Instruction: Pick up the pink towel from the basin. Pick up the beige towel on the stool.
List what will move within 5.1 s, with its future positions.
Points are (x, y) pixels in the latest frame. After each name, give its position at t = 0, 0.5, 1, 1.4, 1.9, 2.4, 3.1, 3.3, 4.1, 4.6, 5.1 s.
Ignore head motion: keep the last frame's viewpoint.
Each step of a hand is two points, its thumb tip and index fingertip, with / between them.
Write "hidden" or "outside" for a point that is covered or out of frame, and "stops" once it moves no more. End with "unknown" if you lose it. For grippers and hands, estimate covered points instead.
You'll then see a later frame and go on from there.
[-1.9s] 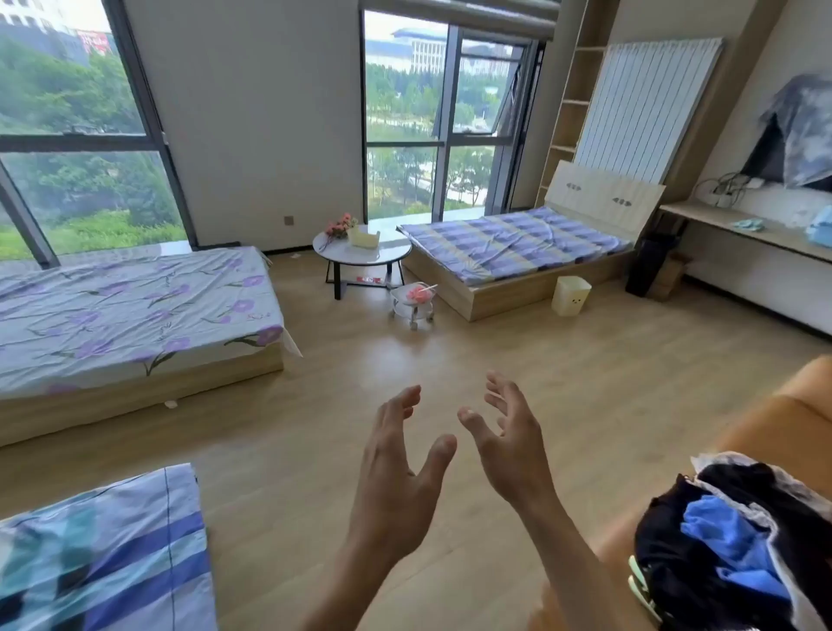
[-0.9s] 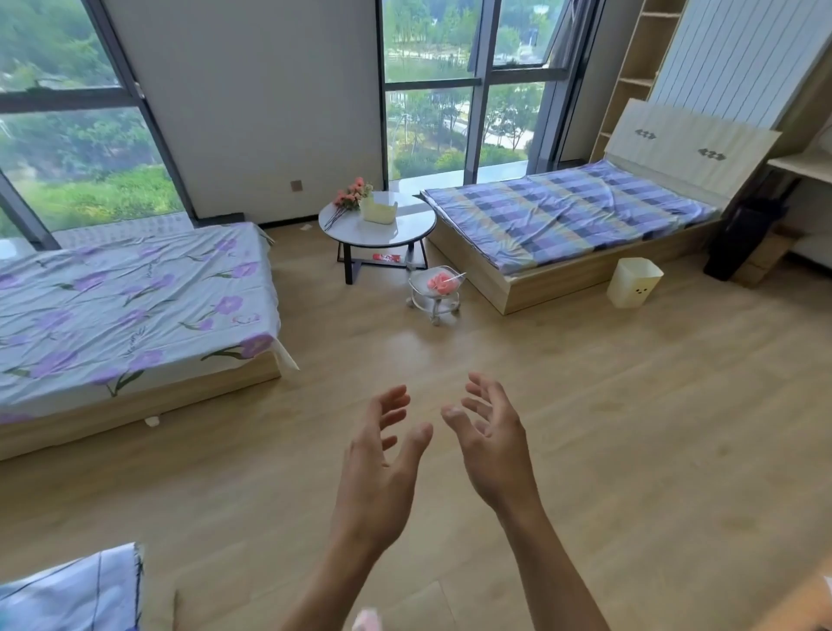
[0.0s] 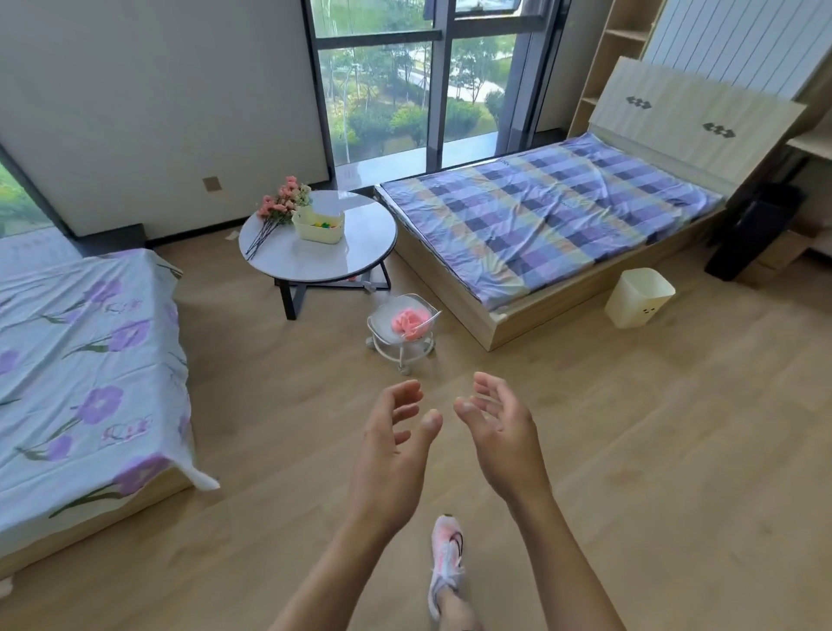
pink towel: (410, 324) (410, 324) (410, 324) (410, 324) (410, 324) (414, 315) (456, 256) (497, 238) (706, 259) outside outside
left hand: (435, 412)/(427, 384) (441, 248)/(438, 238) (421, 228)/(420, 230) (417, 250)/(414, 254) (413, 302)/(411, 309) (410, 306)/(413, 308) (455, 224)/(452, 220) (494, 224)/(496, 202) (714, 235)/(737, 216) outside outside
right hand: (458, 397)/(471, 372) (452, 244)/(456, 236) (433, 221)/(435, 213) (419, 241)/(421, 239) (423, 287)/(425, 281) (424, 298)/(428, 292) (456, 244)/(460, 241) (490, 217)/(503, 216) (753, 248)/(771, 248) outside outside

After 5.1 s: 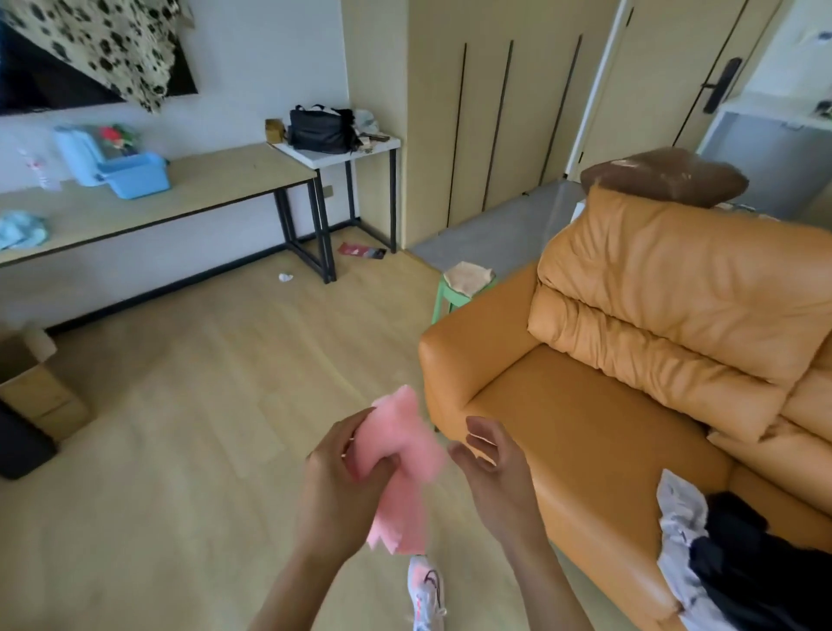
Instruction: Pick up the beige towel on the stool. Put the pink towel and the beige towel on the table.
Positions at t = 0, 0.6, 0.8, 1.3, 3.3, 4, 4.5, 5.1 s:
pink towel: (398, 462) (386, 219) (374, 186) (398, 158) (404, 146) (229, 110) (135, 108) (29, 123)
beige towel: (468, 277) (468, 277) (468, 277) (468, 277) (417, 178) (251, 154) (158, 148) (53, 156)
left hand: (387, 463)/(383, 412) (382, 242)/(379, 219) (375, 211)/(374, 192) (396, 182)/(400, 170) (405, 168)/(402, 160) (245, 149)/(231, 128) (153, 140)/(138, 122) (53, 143)/(35, 141)
right hand: (451, 443)/(461, 420) (417, 241)/(422, 237) (400, 222)/(406, 220) (422, 216)/(428, 219) (416, 160)/(414, 156) (250, 134)/(244, 123) (155, 140)/(144, 127) (55, 146)/(45, 141)

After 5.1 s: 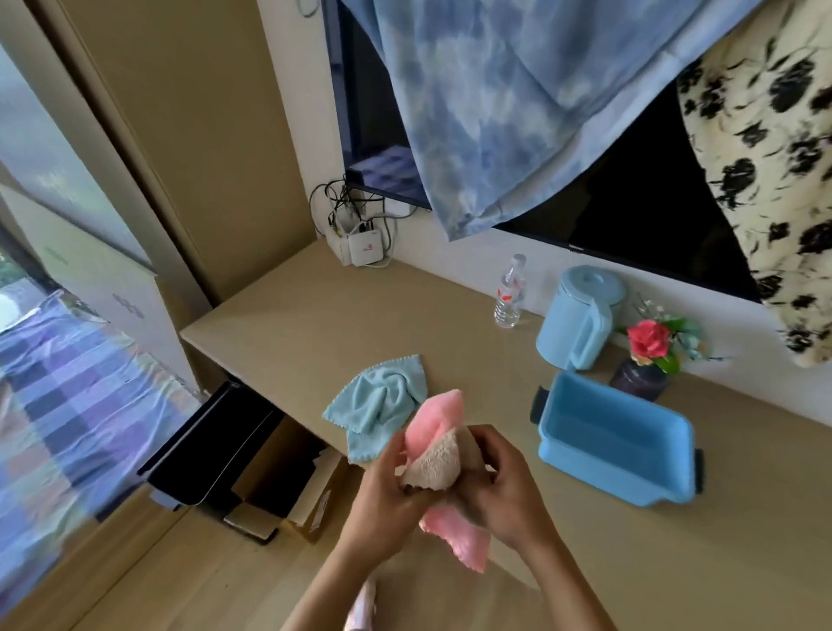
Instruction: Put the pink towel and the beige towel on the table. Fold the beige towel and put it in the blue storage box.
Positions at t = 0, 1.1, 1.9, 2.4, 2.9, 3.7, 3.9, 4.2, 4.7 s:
pink towel: (437, 436) (391, 385) (393, 351) (355, 342) (341, 335) stops
beige towel: (445, 464) (402, 386) (436, 378) (436, 376) (414, 362) (400, 314) (411, 318) (421, 317) (417, 325)
left hand: (447, 486)/(432, 439) (397, 393)/(370, 364) (407, 405)/(413, 370) (349, 385)/(361, 364) (412, 341)/(419, 335) (412, 288)/(412, 285) (400, 295)/(401, 287) (399, 331)/(416, 311) (417, 299)/(409, 308)
right hand: (459, 469)/(450, 448) (406, 387)/(406, 390) (458, 369)/(454, 383) (455, 361)/(458, 377) (444, 339)/(437, 347) (434, 329)/(440, 325) (447, 328)/(451, 322) (418, 346)/(444, 326) (462, 330)/(457, 331)

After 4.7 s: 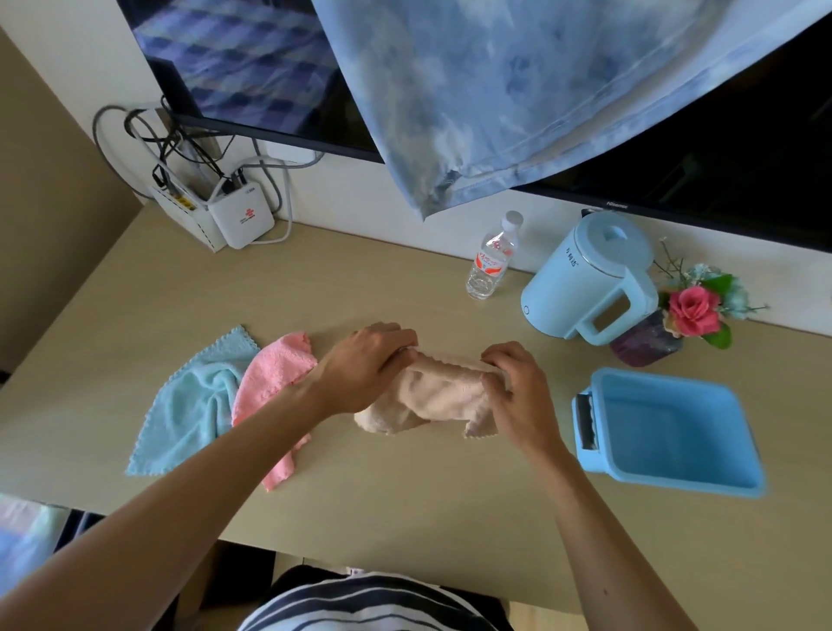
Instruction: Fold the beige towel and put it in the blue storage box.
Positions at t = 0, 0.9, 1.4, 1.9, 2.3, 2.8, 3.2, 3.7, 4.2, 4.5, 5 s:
beige towel: (429, 394) (472, 366) (424, 444) (425, 431) (424, 427) (422, 421) (420, 430) (422, 431) (426, 405) (426, 389) (419, 388)
left hand: (414, 348)/(402, 363) (364, 332)/(381, 334) (359, 459)/(374, 458) (373, 384)/(389, 378) (362, 378)/(380, 367) (409, 446)/(406, 397) (390, 487)/(417, 473) (389, 497)/(403, 496) (406, 438)/(399, 441) (397, 400)/(394, 393) (387, 384)/(387, 350)
right hand: (491, 374)/(481, 373) (543, 374)/(538, 363) (482, 485)/(494, 500) (496, 425)/(499, 423) (503, 407)/(504, 415) (471, 452)/(475, 417) (454, 495)/(449, 482) (474, 511)/(457, 494) (467, 426)/(476, 441) (447, 383)/(455, 384) (442, 375)/(451, 350)

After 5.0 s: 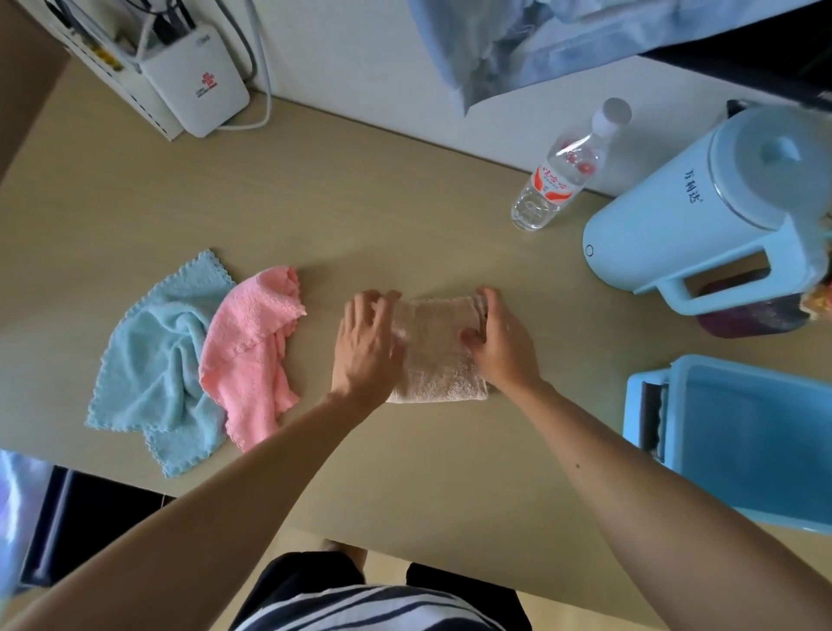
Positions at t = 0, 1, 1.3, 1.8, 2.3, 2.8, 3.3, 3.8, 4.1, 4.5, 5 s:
beige towel: (435, 349) (449, 377) (448, 406) (506, 418) outside (756, 432) (733, 438) (726, 441) (705, 437) (695, 430) (732, 450)
left hand: (394, 343)/(397, 299) (408, 397)/(395, 372) (412, 419)/(406, 419) (470, 434)/(466, 356) (805, 490)/(823, 439) (739, 458)/(729, 407) (722, 455)/(709, 406) (733, 454)/(732, 421) (701, 453)/(705, 401) (704, 461)/(691, 399) (769, 477)/(758, 434)
right hand: (465, 333)/(480, 301) (470, 392)/(512, 363) (476, 412)/(485, 402) (545, 415)/(555, 387) outside (816, 461)/(799, 417) (792, 459)/(784, 410) (757, 437)/(745, 409) (734, 431)/(721, 403) (720, 452)/(719, 397) (796, 456)/(812, 419)

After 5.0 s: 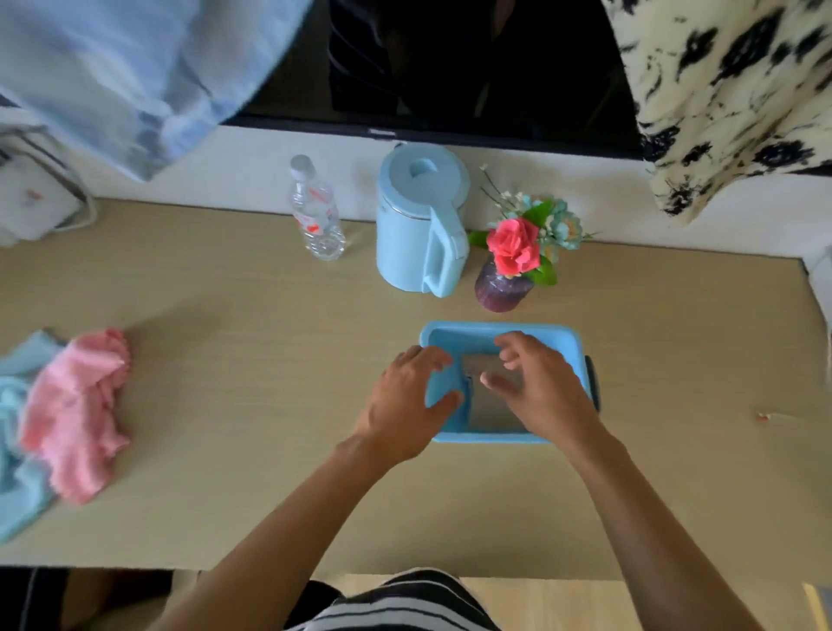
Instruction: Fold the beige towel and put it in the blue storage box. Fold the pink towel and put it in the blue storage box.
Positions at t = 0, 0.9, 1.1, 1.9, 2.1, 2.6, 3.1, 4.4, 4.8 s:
pink towel: (75, 410) (118, 404) (120, 404) (153, 407) (201, 386) (186, 339) (243, 451) (259, 429) (282, 420)
left hand: (456, 394)/(448, 364) (104, 396)/(105, 372) (111, 390)/(94, 367) (67, 362)/(111, 372) (86, 329)/(99, 361) (10, 308)/(26, 330) (142, 458)/(144, 469) (223, 470)/(234, 454) (209, 446)/(244, 413)
right hand: (483, 375)/(496, 346) (168, 440)/(176, 400) (170, 431)/(179, 394) (160, 395)/(162, 371) (244, 386)/(239, 363) (253, 350)/(237, 353) (287, 499)/(277, 482) (307, 426)/(291, 404) (304, 497)/(294, 453)

